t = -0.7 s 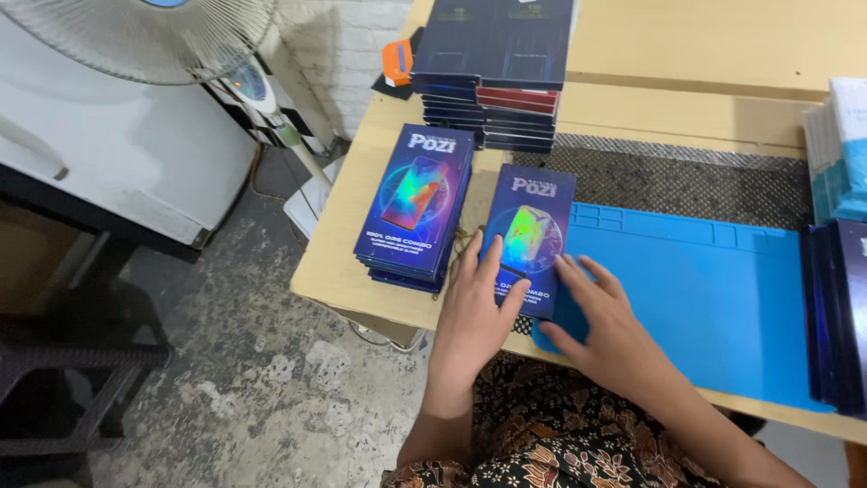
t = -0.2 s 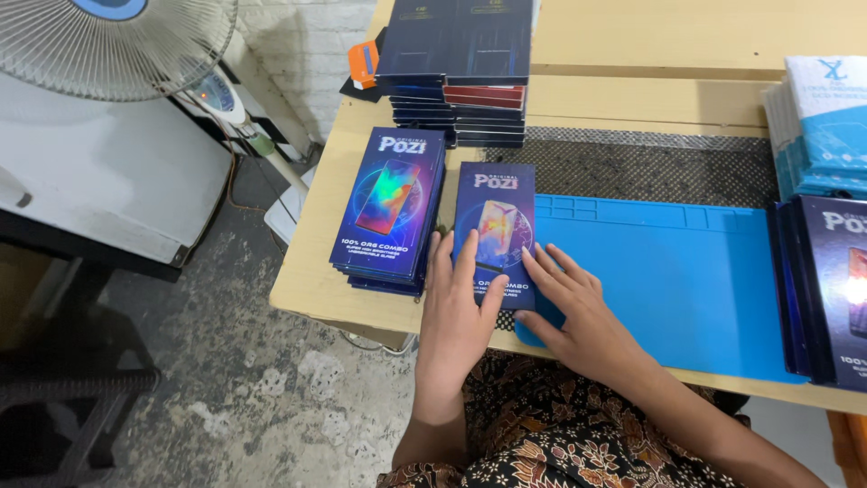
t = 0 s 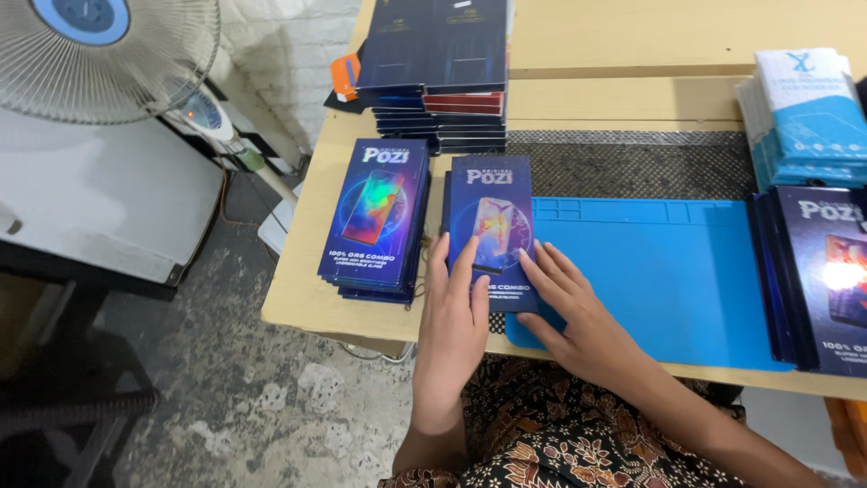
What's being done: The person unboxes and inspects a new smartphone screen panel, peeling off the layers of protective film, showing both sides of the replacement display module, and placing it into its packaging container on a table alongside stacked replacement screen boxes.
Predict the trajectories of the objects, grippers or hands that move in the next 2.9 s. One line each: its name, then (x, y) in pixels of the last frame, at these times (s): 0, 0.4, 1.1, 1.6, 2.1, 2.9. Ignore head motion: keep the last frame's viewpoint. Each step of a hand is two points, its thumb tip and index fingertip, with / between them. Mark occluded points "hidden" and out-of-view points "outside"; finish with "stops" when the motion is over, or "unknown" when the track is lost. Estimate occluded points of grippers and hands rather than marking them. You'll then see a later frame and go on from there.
purple Pozi screen box: (490, 232) (599, 237) (619, 263) stops
left hand: (484, 277)/(474, 237) (597, 306)/(593, 246) (611, 344)/(607, 293) (615, 352)/(604, 269) (611, 345)/(605, 275) (609, 345)/(605, 279)
right hand: (522, 316)/(518, 256) (624, 325)/(626, 267) (636, 352)/(629, 298) (637, 357)/(628, 309) (643, 353)/(630, 311) (642, 352)/(636, 310)

